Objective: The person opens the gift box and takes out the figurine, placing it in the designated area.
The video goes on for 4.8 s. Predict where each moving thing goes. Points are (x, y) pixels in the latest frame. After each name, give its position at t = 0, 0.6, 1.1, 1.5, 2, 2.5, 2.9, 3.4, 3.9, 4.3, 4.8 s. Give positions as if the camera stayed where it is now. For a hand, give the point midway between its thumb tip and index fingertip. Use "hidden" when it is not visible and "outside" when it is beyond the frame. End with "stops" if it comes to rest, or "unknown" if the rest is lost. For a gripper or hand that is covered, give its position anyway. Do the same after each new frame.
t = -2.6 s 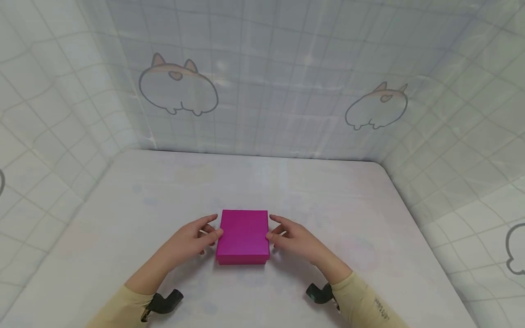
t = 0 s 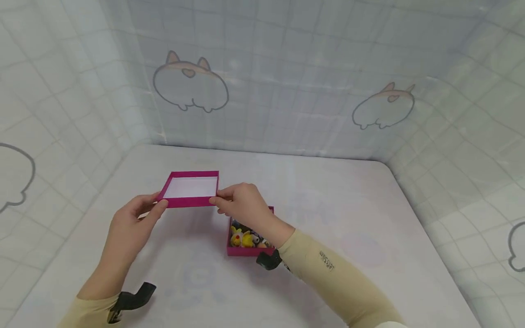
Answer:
magenta gift box lid: (190, 189) (177, 216) (174, 225) (172, 229) (176, 226) stops
yellow Pikachu figurine: (241, 239) (241, 239) (241, 239) (241, 239) (241, 239) (241, 239) (241, 239) (241, 239) (241, 239) (250, 225) (250, 225)
left hand: (153, 200) (138, 226) (136, 240) (135, 250) (135, 245) (188, 228) (220, 226) (229, 228) (235, 220) (237, 214) (237, 215)
right hand: (202, 202) (185, 237) (178, 253) (178, 254) (182, 254) (238, 230) (247, 225) (241, 229) (245, 224) stops

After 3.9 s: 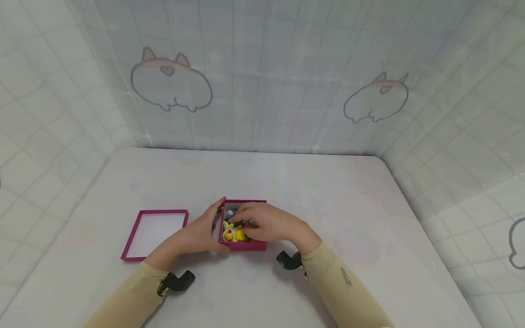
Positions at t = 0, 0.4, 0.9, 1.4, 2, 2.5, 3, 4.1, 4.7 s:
yellow Pikachu figurine: (234, 234) (236, 229) (237, 229) (238, 229) (240, 228) (240, 218) (240, 219) (243, 210) (276, 192)
right hand: (229, 228) (230, 229) (231, 230) (233, 229) (238, 228) (237, 219) (234, 221) (238, 213) (269, 195)

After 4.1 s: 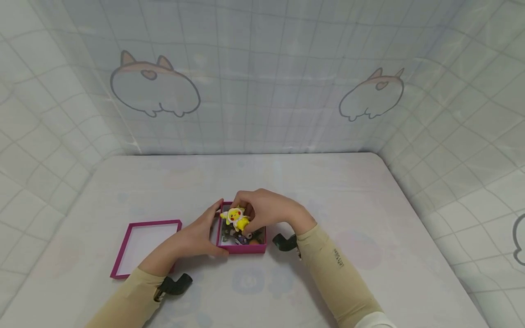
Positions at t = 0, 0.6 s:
yellow Pikachu figurine: (237, 219) (271, 198)
right hand: (231, 223) (263, 203)

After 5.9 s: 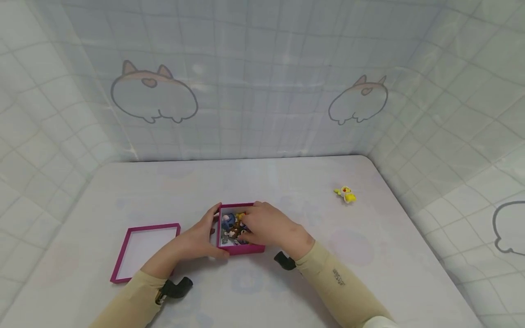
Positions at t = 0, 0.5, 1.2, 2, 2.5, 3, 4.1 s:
purple and black Kuromi figurine: (243, 237) (242, 232) (245, 229) (244, 216) (238, 221) (237, 222) (276, 195)
right hand: (236, 237) (233, 236) (236, 235) (232, 219) (227, 223) (225, 226) (265, 199)

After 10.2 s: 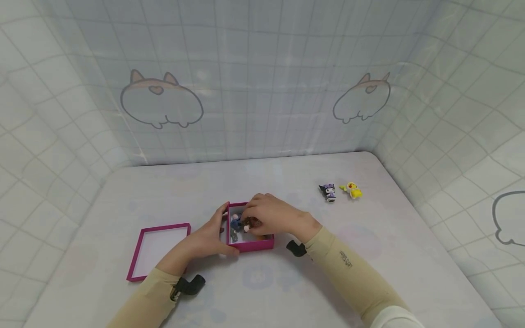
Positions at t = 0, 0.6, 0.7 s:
small brown figurine: (249, 225) (253, 215) (255, 214)
right hand: (237, 228) (243, 218) (246, 218)

